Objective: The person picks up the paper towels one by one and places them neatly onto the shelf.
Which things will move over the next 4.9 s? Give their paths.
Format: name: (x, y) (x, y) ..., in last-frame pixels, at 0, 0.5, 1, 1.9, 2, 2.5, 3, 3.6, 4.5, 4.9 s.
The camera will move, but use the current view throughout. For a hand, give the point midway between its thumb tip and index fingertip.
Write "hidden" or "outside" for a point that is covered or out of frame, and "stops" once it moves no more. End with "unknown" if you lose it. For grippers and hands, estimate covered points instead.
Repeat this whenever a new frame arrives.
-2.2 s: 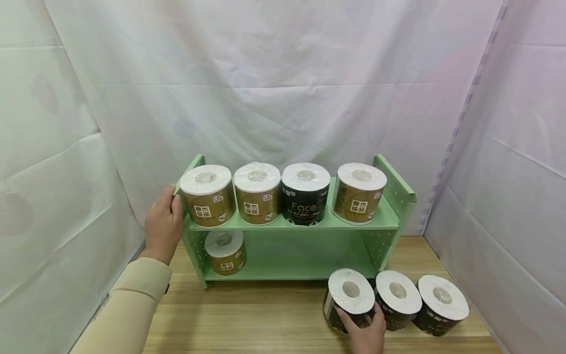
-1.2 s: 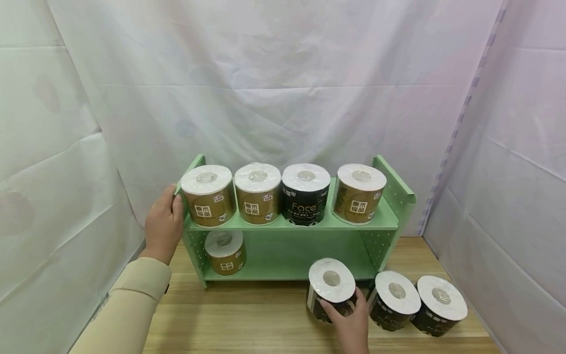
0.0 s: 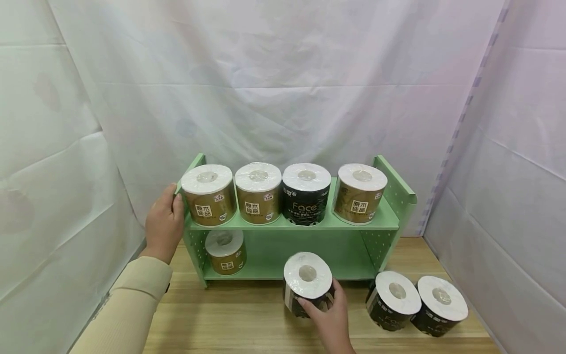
black-wrapped paper roll: (307, 284) (303, 272) (297, 264) (290, 259) (289, 258) (284, 256) (280, 254) (276, 252) (272, 250) (271, 250)
right hand: (315, 289) (309, 277) (302, 268) (295, 260) (294, 259) (287, 256) (282, 253) (279, 250) (274, 246) (273, 246)

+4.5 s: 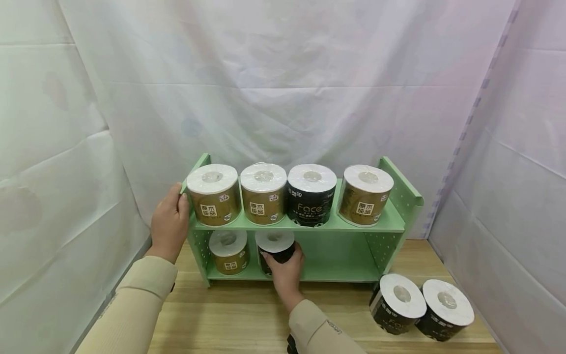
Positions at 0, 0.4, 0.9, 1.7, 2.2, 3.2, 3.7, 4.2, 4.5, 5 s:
right hand: (278, 247) (277, 247) (274, 247) (271, 248) (269, 249) (270, 250) (274, 253) (277, 258) (280, 263) (289, 269)

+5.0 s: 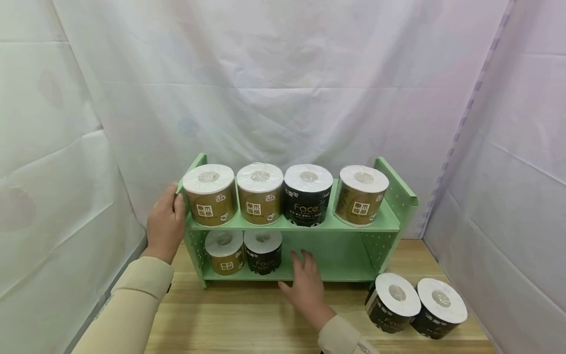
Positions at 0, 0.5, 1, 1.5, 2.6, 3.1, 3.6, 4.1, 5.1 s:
right hand: (286, 269) (299, 276) (313, 282) (330, 284) (370, 291) (392, 300) (403, 310) stops

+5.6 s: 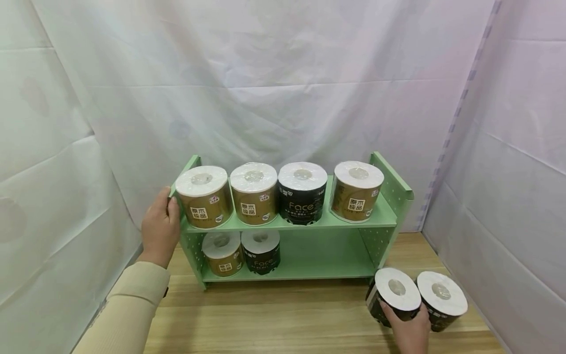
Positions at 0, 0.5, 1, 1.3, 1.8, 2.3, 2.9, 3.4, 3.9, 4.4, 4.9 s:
black-wrapped paper roll: (394, 297) (393, 297) (393, 297) (393, 297) (393, 299) (392, 299) (390, 301) (387, 299) (384, 297) (379, 296) (370, 290)
right hand: (405, 304) (404, 304) (405, 305) (405, 305) (405, 306) (405, 307) (403, 308) (399, 307) (396, 304) (389, 303) (379, 294)

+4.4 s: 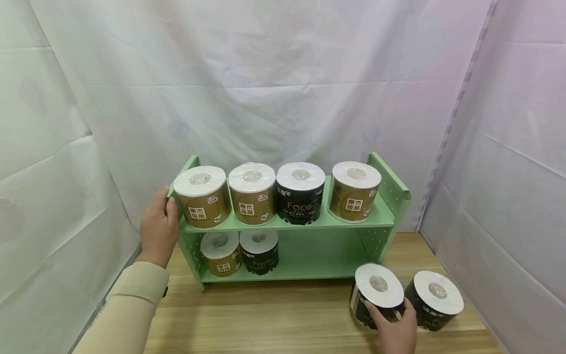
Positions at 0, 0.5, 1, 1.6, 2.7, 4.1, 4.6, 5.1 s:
black-wrapped paper roll: (377, 295) (368, 290) (363, 284) (360, 282) (343, 268) (322, 257) (318, 256) (316, 254)
right hand: (386, 302) (377, 293) (372, 287) (371, 285) (349, 269) (327, 257) (322, 254) (318, 251)

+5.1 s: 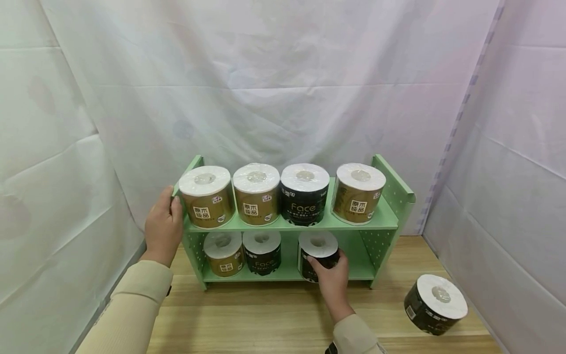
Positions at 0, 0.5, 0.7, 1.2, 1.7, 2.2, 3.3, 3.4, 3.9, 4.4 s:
black-wrapped paper roll: (318, 256) (315, 254) (313, 254) (310, 253) (307, 252) (305, 252) stops
right hand: (321, 252) (318, 251) (318, 252) (313, 251) (309, 251) (308, 251) (304, 250) (304, 250) (306, 251) (312, 256)

